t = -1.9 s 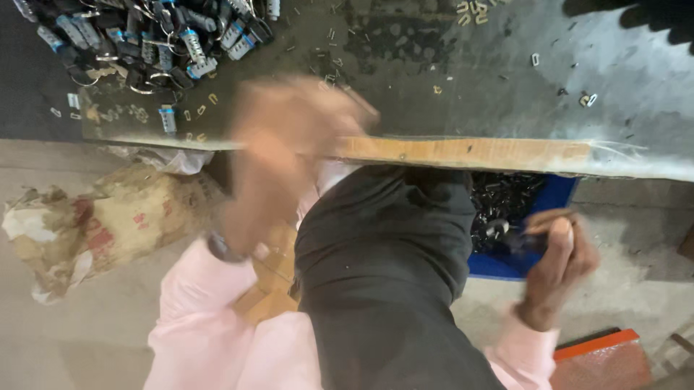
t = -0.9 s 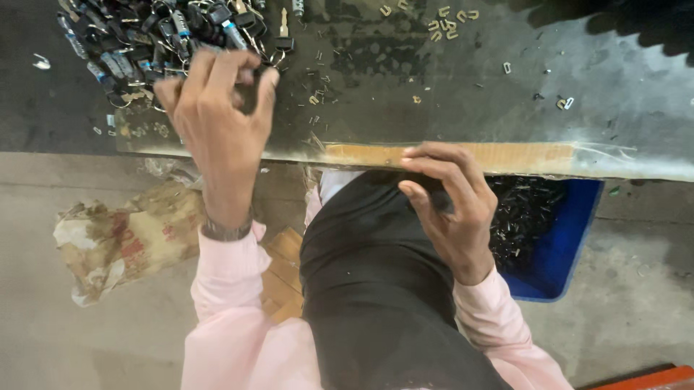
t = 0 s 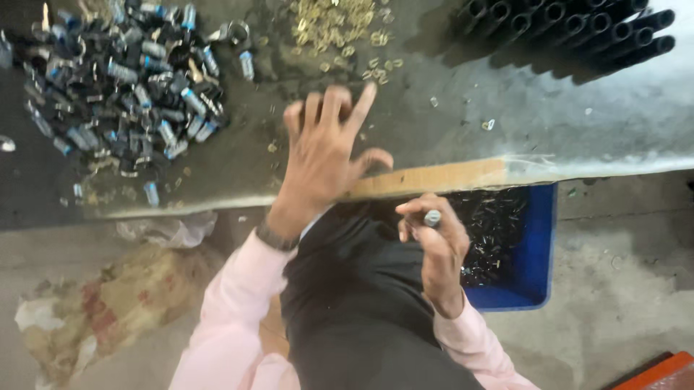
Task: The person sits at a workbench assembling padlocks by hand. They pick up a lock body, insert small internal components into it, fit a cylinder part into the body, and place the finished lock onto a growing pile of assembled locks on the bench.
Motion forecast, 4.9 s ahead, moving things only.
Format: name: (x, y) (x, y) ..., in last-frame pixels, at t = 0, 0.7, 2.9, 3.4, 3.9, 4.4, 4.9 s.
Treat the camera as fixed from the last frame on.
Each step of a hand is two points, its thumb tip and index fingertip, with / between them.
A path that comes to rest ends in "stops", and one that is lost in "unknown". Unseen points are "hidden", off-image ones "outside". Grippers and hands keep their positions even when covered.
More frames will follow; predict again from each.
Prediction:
silver and blue lock cylinder with keys: (432, 219) (393, 224) (393, 243) (402, 258) (404, 247) (418, 262) hidden
black tubular lock body: hidden hidden hidden (436, 255) (425, 250) (449, 263) hidden
silver and blue lock cylinder with keys: (246, 63) (246, 63) hidden hidden hidden hidden (240, 82)
left hand: (397, 157)/(372, 88) (360, 217)/(362, 204) (384, 246)/(403, 236) (388, 247)/(388, 253) (389, 253)/(383, 246) (388, 265)/(398, 237) (255, 71)/(239, 78)
right hand: (424, 223)/(406, 212) (387, 237)/(397, 217) unknown

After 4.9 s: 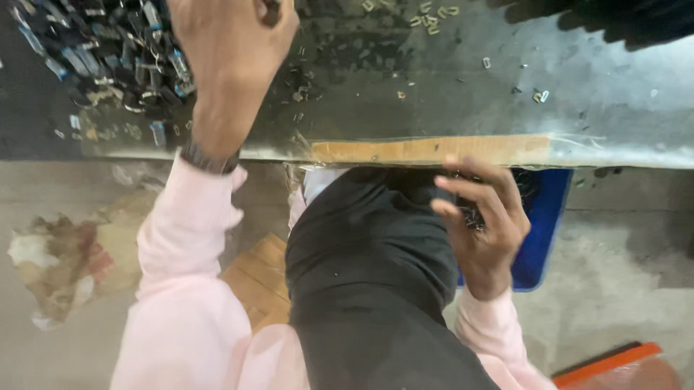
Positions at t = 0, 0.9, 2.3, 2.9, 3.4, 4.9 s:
silver and blue lock cylinder with keys: (270, 11) (461, 187) (426, 195) (418, 206) (390, 172) (426, 237)
left hand: (286, 2)/(267, 8) (383, 176)/(385, 152) (414, 192)/(412, 180) (415, 216)/(417, 194) (382, 187)/(397, 167) (403, 238)/(421, 210)
right hand: (428, 194)/(446, 177) (467, 198)/(447, 183) (438, 206)/(433, 198) (496, 182)/(503, 165) unknown

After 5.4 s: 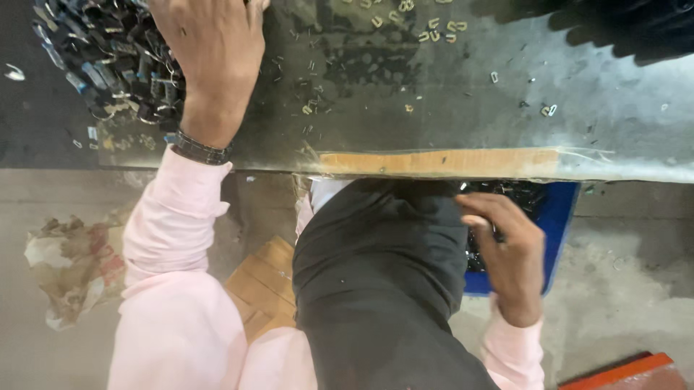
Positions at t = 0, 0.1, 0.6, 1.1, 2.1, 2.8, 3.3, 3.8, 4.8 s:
silver and blue lock cylinder with keys: hidden (250, 0) outside (441, 185) (433, 190) (428, 196) (427, 214) (376, 184) (419, 214)
black tubular lock body: hidden hidden hidden hidden hidden hidden hidden (596, 13) (444, 221)
right hand: (469, 220)/(466, 199) (447, 218)/(443, 195) (397, 225)/(397, 200) (426, 173)/(428, 150) (433, 205)/(430, 183) (421, 212)/(429, 202) (479, 185)/(493, 168) (535, 47)/(573, 20) (462, 207)/(448, 217)

